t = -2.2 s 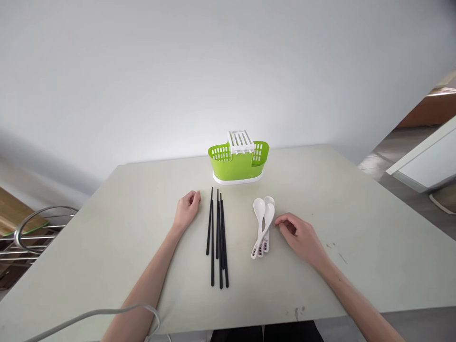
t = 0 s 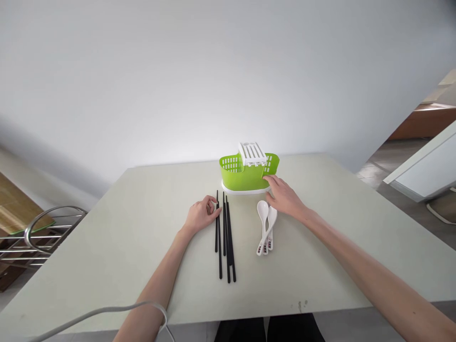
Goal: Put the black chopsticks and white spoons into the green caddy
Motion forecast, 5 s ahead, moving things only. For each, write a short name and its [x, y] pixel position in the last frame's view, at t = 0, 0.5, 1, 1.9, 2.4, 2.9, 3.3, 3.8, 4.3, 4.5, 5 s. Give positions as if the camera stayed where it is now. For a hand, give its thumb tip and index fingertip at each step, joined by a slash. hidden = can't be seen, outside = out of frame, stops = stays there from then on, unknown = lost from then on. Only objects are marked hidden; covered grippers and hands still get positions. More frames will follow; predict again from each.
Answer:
pair of black chopsticks: [218, 233] [215, 232] [198, 201] [187, 218] [184, 186] [181, 194] [197, 195] [220, 216] [239, 239] [255, 219] [267, 211]
left hand: [219, 209]/[216, 205] [217, 211]/[216, 205] [197, 203]/[197, 201] [195, 205]/[193, 210] [184, 185]/[187, 189] [187, 184]/[183, 204] [204, 189]/[198, 209] [225, 205]/[217, 222] [246, 235]/[234, 253] [241, 222]/[252, 248] [244, 227]/[262, 239]
right hand: [269, 192]/[261, 179] [276, 198]/[269, 181] [306, 204]/[307, 197] [307, 208]/[304, 204] [306, 208]/[302, 205] [306, 208]/[302, 207] [305, 208]/[300, 207] [295, 207]/[291, 208] [241, 215]/[237, 231] [258, 198]/[256, 216] [272, 190]/[270, 207]

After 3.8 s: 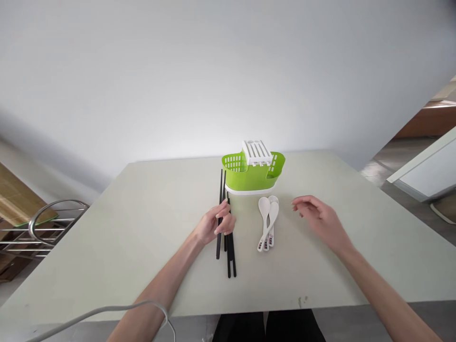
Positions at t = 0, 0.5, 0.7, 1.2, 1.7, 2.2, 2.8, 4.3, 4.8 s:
pair of black chopsticks: [222, 213] [242, 236] [258, 217] [271, 208] [268, 205] [266, 199] [244, 122] [225, 153] [225, 151]
left hand: [227, 202]/[219, 219] [248, 232]/[236, 250] [243, 219]/[254, 246] [246, 225]/[265, 237] [247, 227]/[258, 241] [247, 221]/[258, 234] [209, 190]/[216, 197] [226, 199]/[228, 207] [216, 194]/[218, 200]
right hand: [298, 205]/[294, 206] [244, 212]/[239, 228] [262, 195]/[259, 214] [276, 187]/[273, 205] [277, 183]/[276, 195] [276, 177]/[282, 193] [241, 103]/[247, 115] [225, 144]/[226, 144] [234, 192]/[234, 196]

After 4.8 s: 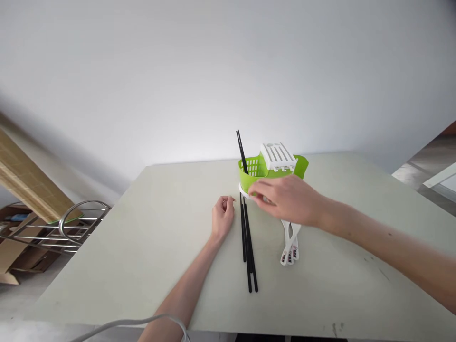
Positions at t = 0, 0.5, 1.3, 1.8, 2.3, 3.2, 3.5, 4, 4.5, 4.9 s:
pair of black chopsticks: [251, 247] [251, 247] [256, 241] [256, 242] [256, 240] [258, 235] [248, 234] [241, 232] [238, 232] [237, 230]
left hand: [232, 197]/[234, 203] [234, 198]/[236, 204] [236, 199]/[238, 206] [237, 200]/[238, 206] [238, 201]/[239, 207] [237, 197]/[236, 203] [236, 197]/[244, 203] [228, 196]/[236, 197] [225, 195]/[231, 193] [220, 192]/[227, 192]
right hand: [255, 197]/[254, 201] [275, 258]/[264, 263] [271, 268]/[260, 265] [263, 257]/[256, 249] [259, 246]/[257, 238] [257, 232]/[259, 234] [248, 231]/[253, 235] [245, 246]/[258, 246] [243, 255]/[260, 253] [243, 255]/[261, 253]

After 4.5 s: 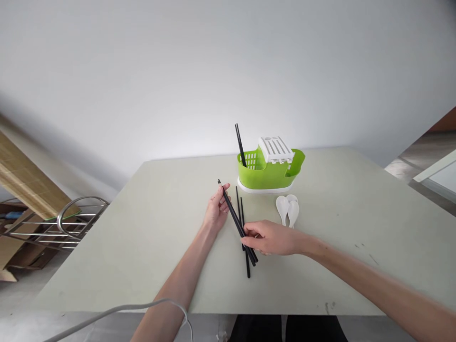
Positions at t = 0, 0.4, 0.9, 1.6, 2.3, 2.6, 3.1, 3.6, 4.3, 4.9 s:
pair of black chopsticks: [237, 221] [236, 219] [235, 219] [234, 217] [250, 214] [252, 214] [250, 210] [225, 194] [223, 138] [235, 141]
left hand: [224, 187]/[230, 186] [220, 185]/[226, 185] [218, 184]/[224, 184] [216, 183]/[220, 183] [228, 186]/[233, 188] [229, 187]/[235, 188] [226, 187]/[232, 188] [203, 178]/[206, 180] [210, 116]/[213, 125] [233, 126]/[234, 135]
right hand: [242, 242]/[258, 240] [242, 242]/[260, 240] [238, 243]/[257, 243] [241, 236]/[250, 251] [262, 233]/[272, 248] [265, 235]/[276, 250] [276, 236]/[286, 256] [350, 225]/[347, 240] [352, 232]/[346, 244] [351, 233]/[343, 244]

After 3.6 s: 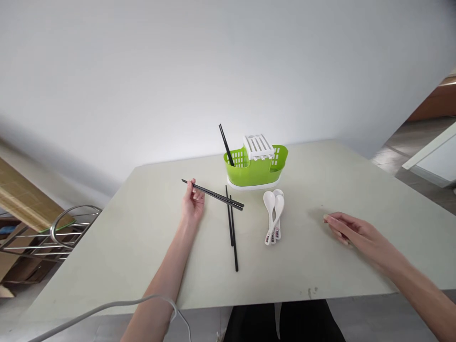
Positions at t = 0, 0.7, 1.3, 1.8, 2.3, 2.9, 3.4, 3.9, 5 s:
pair of black chopsticks: [213, 194] [208, 139] [221, 141] [223, 145] stops
pair of black chopsticks: [232, 228] [232, 228] [232, 228] [232, 228] [232, 228] [232, 228] [226, 227] [218, 222] [250, 219]
left hand: [190, 180]/[193, 181] [191, 119]/[195, 128] [215, 128]/[218, 136] [219, 135]/[219, 144] [224, 139]/[220, 152] [224, 185]/[218, 190] [226, 214]/[222, 216] [223, 215]/[221, 220] [238, 205]/[239, 209]
right hand: [328, 216]/[329, 230] [332, 222]/[329, 234] [330, 223]/[326, 234] [330, 222]/[327, 233] [330, 223]/[327, 234] [330, 222]/[328, 233] [329, 223]/[328, 234] [329, 223]/[327, 233] [285, 255]/[286, 273]

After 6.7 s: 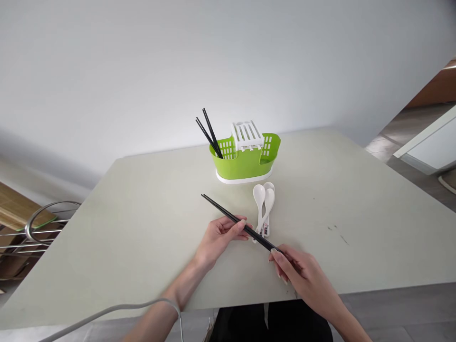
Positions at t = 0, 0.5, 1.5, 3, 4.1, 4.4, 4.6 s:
pair of black chopsticks: [239, 223] [238, 221] [239, 222] [172, 126] [205, 134] stops
left hand: [246, 222]/[248, 221] [231, 211]/[247, 213] [229, 210]/[238, 214] [164, 112]/[168, 126] [210, 137]/[206, 146] [210, 138]/[206, 146] [213, 140]/[206, 145]
right hand: [273, 252]/[273, 269] [274, 253]/[270, 269] [272, 255]/[264, 264] [275, 254]/[261, 257] stops

